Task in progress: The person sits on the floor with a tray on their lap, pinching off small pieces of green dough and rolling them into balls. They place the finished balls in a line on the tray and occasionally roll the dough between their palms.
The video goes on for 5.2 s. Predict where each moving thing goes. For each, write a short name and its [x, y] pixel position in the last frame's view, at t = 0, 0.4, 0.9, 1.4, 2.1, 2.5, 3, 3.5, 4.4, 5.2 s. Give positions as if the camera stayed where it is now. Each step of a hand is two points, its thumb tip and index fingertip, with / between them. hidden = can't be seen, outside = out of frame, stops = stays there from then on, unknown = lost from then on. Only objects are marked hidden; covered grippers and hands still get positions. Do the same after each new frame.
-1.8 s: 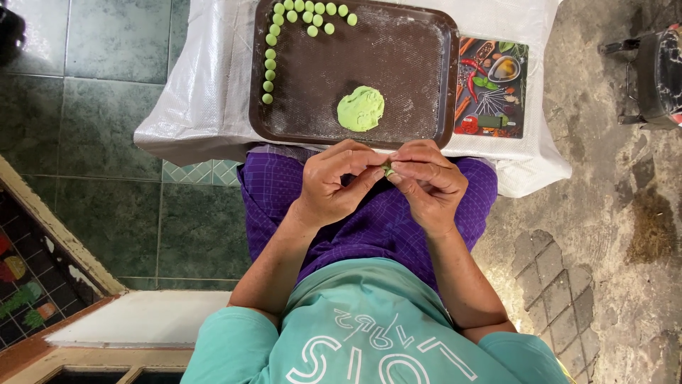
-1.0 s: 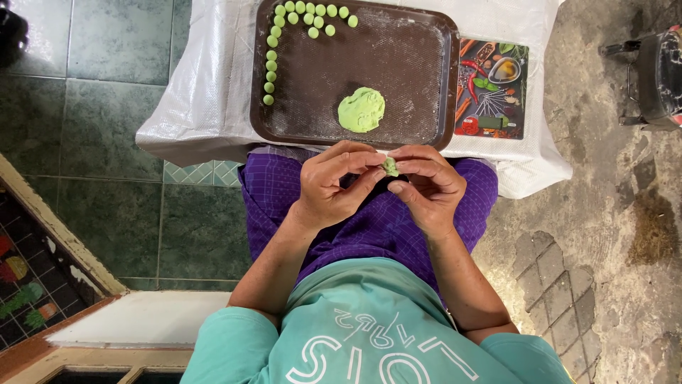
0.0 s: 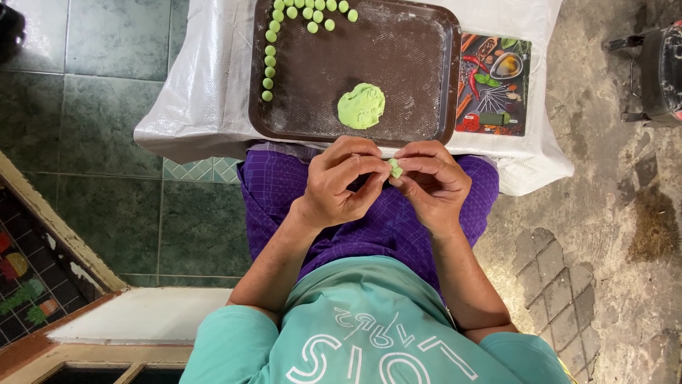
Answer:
right hand: [391, 176]/[400, 164] [394, 178]/[399, 164] [397, 176]/[405, 159] [396, 175]/[403, 158] [392, 180]/[405, 152] [390, 177]/[407, 147] [393, 176]/[408, 147] [409, 167]/[407, 152] [394, 178]/[392, 158] [394, 180]/[391, 163]

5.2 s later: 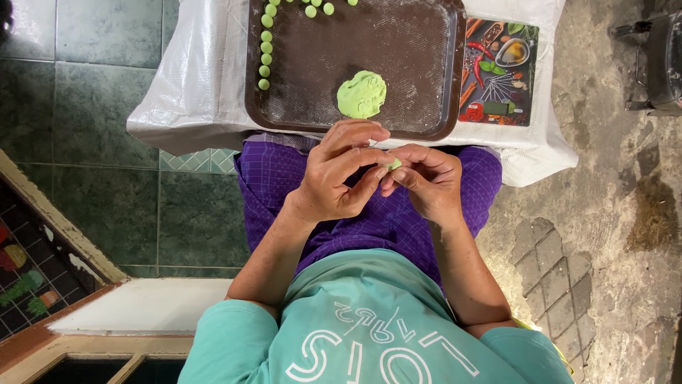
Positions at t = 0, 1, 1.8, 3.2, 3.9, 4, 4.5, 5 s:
right hand: [395, 172]/[392, 155] [392, 173]/[392, 156] [404, 168]/[400, 148] [406, 158]/[398, 150] [406, 159]/[399, 150] [407, 158]/[401, 148] [403, 171]/[409, 148] [395, 174]/[402, 161]

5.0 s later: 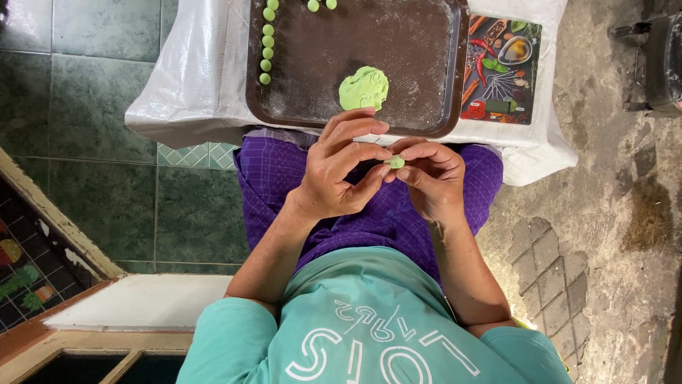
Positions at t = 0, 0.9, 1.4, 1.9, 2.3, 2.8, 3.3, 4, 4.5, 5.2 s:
left hand: [387, 162]/[390, 157] [388, 160]/[394, 160] [388, 162]/[388, 150] [391, 159]/[391, 156] [390, 159]/[394, 154] [388, 159]/[391, 157] [383, 157]/[389, 154] [389, 162]/[387, 154] [343, 133]/[354, 61] [318, 156]/[369, 75]
right hand: [397, 171]/[403, 158] [394, 171]/[401, 148] [397, 169]/[423, 128] [392, 165]/[401, 149] [391, 165]/[400, 149] [390, 165]/[400, 151] [390, 164]/[397, 152] [400, 167]/[402, 149] [361, 196]/[356, 162] [379, 258]/[382, 164]

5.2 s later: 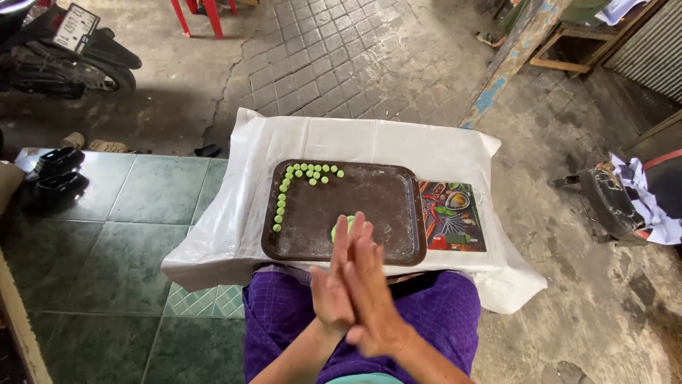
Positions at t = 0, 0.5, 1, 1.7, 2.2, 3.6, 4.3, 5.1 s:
left hand: [312, 268]/[343, 219] [330, 275]/[379, 242] [329, 274]/[374, 235] [313, 246]/[357, 217] [331, 253]/[371, 230] [330, 253]/[366, 225] [333, 266]/[385, 239] [326, 245]/[366, 221]
right hand: [355, 336]/[349, 264] [347, 345]/[334, 272] [344, 334]/[340, 260] [335, 361]/[323, 283] [337, 338]/[338, 266] [356, 329]/[350, 260] [355, 323]/[360, 256] [339, 362]/[328, 283]

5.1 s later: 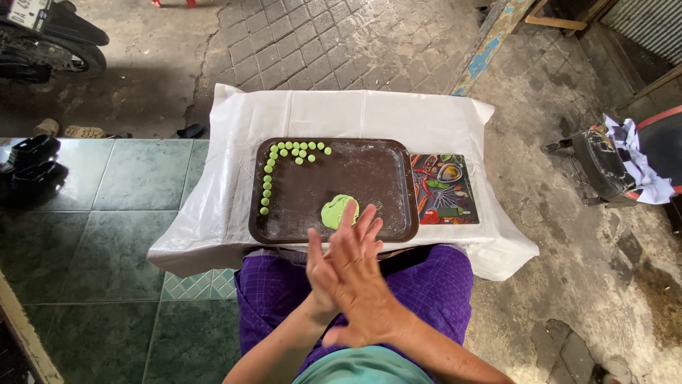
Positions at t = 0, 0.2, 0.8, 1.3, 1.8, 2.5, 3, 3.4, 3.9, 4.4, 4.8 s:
left hand: [312, 230]/[354, 201] [329, 251]/[389, 233] [315, 237]/[362, 207] [307, 230]/[352, 200] [332, 273]/[352, 212] [333, 286]/[358, 221] [320, 267]/[347, 200] [326, 262]/[355, 196] [360, 306]/[379, 243] [331, 266]/[348, 207] [328, 255]/[345, 201]
right hand: [329, 350]/[315, 271] [344, 307]/[343, 237] [334, 322]/[327, 252] [332, 326]/[324, 252] [383, 270]/[393, 211] [382, 276]/[405, 214] [373, 308]/[373, 239] [376, 321]/[374, 245] [385, 290]/[392, 223] [365, 330]/[366, 256] [363, 345]/[358, 268]

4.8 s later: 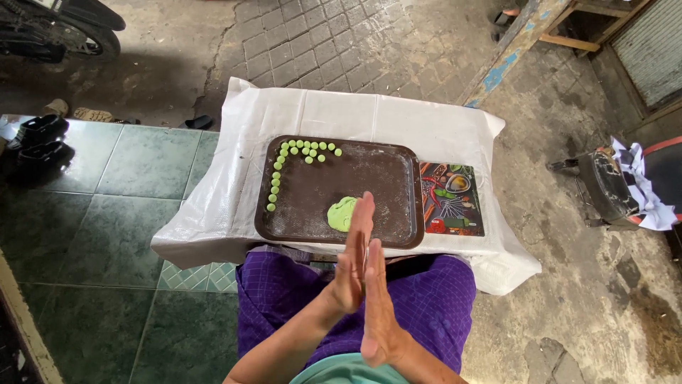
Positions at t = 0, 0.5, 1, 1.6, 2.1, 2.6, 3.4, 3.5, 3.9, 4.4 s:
left hand: [342, 257]/[361, 203] [359, 273]/[376, 221] [348, 280]/[384, 229] [334, 243]/[379, 215] [325, 242]/[370, 221] [334, 246]/[380, 228] [330, 239]/[372, 219] [335, 245]/[385, 231] [345, 258]/[380, 232] [340, 242]/[380, 228]
right hand: [371, 349]/[370, 271] [371, 336]/[373, 264] [369, 330]/[375, 246] [345, 328]/[345, 256] [334, 341]/[331, 267] [341, 328]/[338, 257] [334, 334]/[330, 263] [335, 329]/[329, 261] [348, 314]/[352, 248] [327, 345]/[321, 276]

